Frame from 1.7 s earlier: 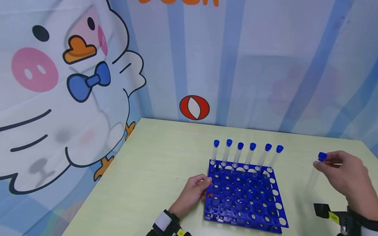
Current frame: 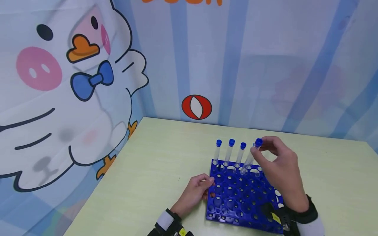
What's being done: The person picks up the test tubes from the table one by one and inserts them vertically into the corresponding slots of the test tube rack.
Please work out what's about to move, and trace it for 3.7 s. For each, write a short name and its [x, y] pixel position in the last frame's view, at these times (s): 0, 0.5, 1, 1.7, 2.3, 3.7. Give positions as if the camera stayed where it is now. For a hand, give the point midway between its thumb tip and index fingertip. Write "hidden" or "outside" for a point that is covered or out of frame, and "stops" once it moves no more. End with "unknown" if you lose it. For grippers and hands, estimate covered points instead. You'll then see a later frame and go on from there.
clear test tube with blue cap: [250, 158] [225, 156] [218, 159] [216, 164] stops
right hand: [250, 143] [226, 142] [216, 145] [213, 149] [213, 150] [212, 153]

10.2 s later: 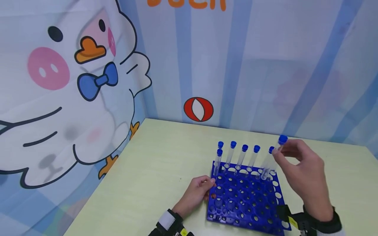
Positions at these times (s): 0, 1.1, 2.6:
clear test tube with blue cap: [273, 159] [230, 163] hidden
right hand: [269, 146] [228, 153] unknown

